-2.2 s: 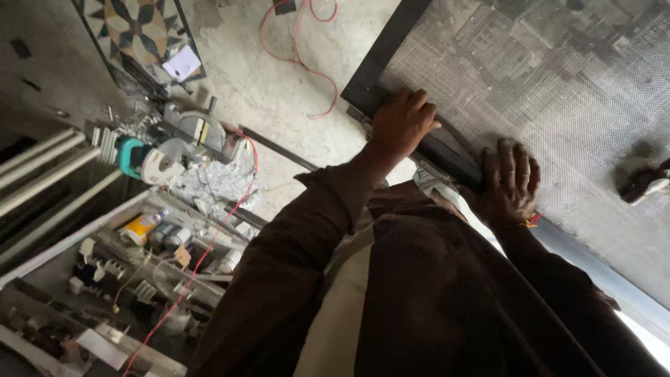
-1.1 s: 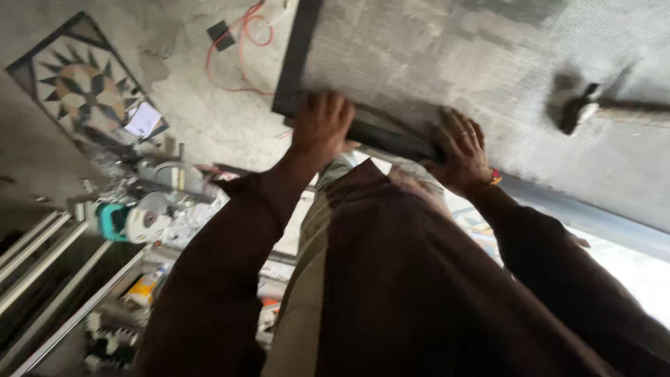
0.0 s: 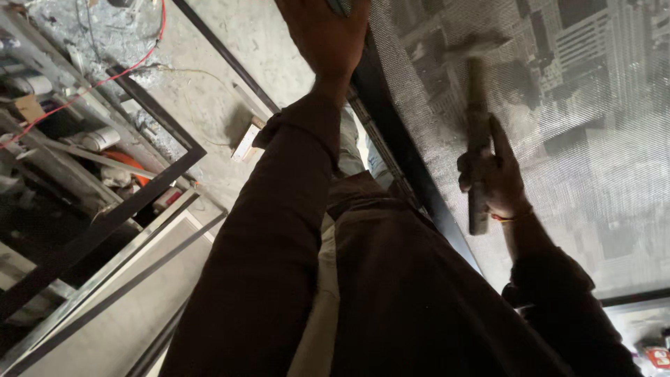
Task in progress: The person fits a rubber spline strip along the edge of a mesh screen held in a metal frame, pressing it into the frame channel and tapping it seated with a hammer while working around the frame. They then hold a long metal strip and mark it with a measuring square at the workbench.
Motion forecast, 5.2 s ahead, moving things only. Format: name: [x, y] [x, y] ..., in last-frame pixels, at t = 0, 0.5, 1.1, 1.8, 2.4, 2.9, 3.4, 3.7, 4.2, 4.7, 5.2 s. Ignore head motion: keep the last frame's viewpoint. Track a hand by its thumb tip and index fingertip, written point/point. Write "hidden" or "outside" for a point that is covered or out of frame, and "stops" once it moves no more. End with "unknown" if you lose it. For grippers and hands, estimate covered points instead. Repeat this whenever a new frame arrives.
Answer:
wooden-handled hammer: [477, 126] [427, 138] [436, 72] [424, 67] [399, 14] outside outside outside [433, 67] [473, 195] [517, 247]
left hand: outside outside [374, 56]/[308, 28] [370, 60]/[309, 28] [371, 59]/[303, 30] [370, 58]/[300, 32] [374, 64]/[304, 35] [378, 62]/[307, 38] [364, 64]/[305, 32] [354, 53]/[306, 32] [390, 138]/[399, 90]
right hand: [470, 164]/[487, 120] [437, 154]/[447, 121] [443, 93]/[454, 58] [431, 88]/[436, 51] outside outside outside outside [436, 84]/[449, 43] [470, 211]/[476, 177] [491, 250]/[516, 239]

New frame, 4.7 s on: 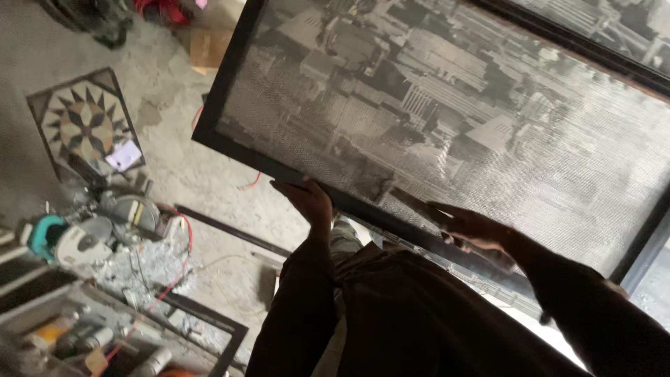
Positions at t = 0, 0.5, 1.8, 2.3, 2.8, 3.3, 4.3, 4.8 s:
wooden-handled hammer: [432, 214] [519, 240] [560, 267] stops
thin dark brown strip: hidden hidden outside outside outside [650, 234] [636, 236] [620, 245]
left hand: [306, 177]/[274, 182] [355, 210]/[339, 179] unknown
right hand: [443, 227]/[432, 204] [502, 255]/[515, 236] [668, 357]/outside outside outside [574, 304]/[592, 295] [565, 309]/[578, 304] [553, 316]/[567, 320]

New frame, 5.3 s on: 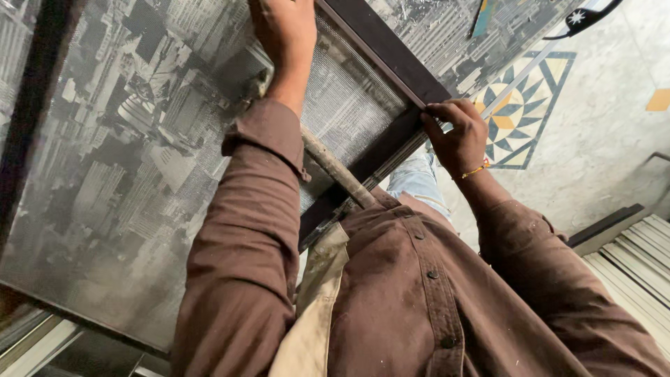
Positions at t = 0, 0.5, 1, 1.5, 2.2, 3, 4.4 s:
thin dark brown strip: [351, 37] [339, 34] [337, 30] [336, 31] [404, 105] [406, 107] [286, 208]
orange and teal hacksaw blade: [483, 13] [483, 13] [483, 13] [483, 13] hidden hidden [445, 172]
left hand: outside [346, 20]/outside [353, 15]/outside [351, 15]/outside [411, 104]/[417, 89] [409, 98]/[416, 88] [399, 130]/[388, 124]
right hand: [425, 117]/[430, 109] [428, 117]/[432, 110] [431, 116]/[434, 110] [431, 115]/[434, 107] [436, 124]/[439, 120] [437, 123]/[439, 118] [460, 184]/[469, 156]

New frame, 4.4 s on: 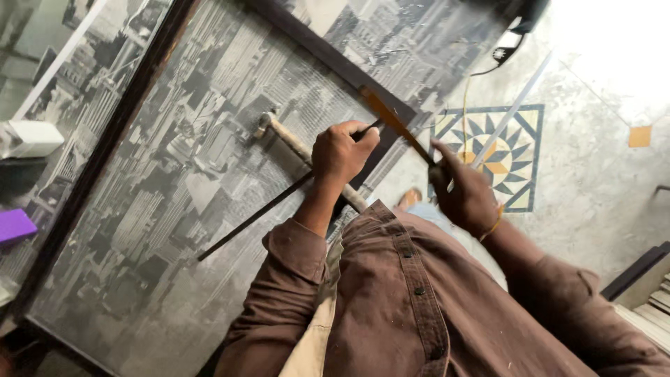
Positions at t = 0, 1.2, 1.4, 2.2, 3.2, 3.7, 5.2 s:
thin dark brown strip: [290, 191] [403, 239] [413, 236] [378, 231] [374, 203] [376, 165] [547, 132]
orange and teal hacksaw blade: [398, 126] [583, 293] [572, 295] [570, 274] [577, 207] [581, 155] outside
left hand: [377, 131]/[369, 132] [521, 265]/[510, 257] [515, 268]/[504, 261] [501, 247]/[494, 244] [519, 180]/[510, 180] [512, 152]/[510, 152] [491, 176]/[468, 155]
right hand: [437, 175]/[436, 147] [536, 300]/[547, 280] [529, 304]/[539, 284] [535, 285]/[534, 266] [548, 225]/[548, 200] [558, 181]/[545, 151] outside

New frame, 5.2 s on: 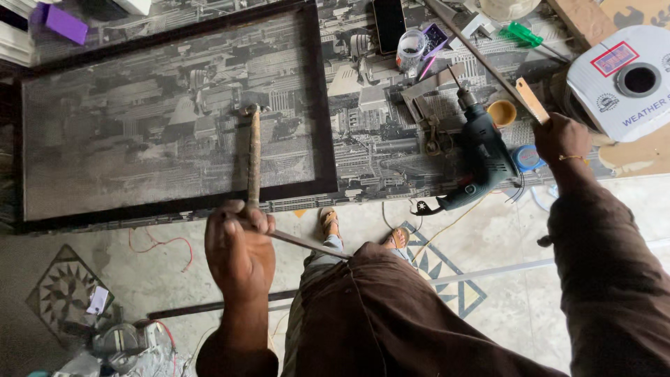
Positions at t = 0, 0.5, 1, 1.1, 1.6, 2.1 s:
thin dark brown strip: [293, 240] [339, 163] [328, 159] [325, 162] [319, 158] [317, 145]
thin dark brown strip: [484, 61] [360, 142] [348, 169] [335, 174] [338, 177] [339, 161]
orange and teal hacksaw blade: [534, 103] [486, 259] [451, 254] [448, 245] [435, 249] [451, 232]
left hand: [228, 225]/[240, 209] [244, 59]/[258, 33] [243, 45]/[251, 26] [243, 47]/[249, 29] [249, 62]/[237, 42] [233, 47]/[219, 33]
right hand: [539, 118]/[543, 123] [464, 267]/[459, 259] [425, 270]/[426, 252] [416, 263]/[419, 241] [404, 270]/[400, 246] [416, 255]/[413, 231]

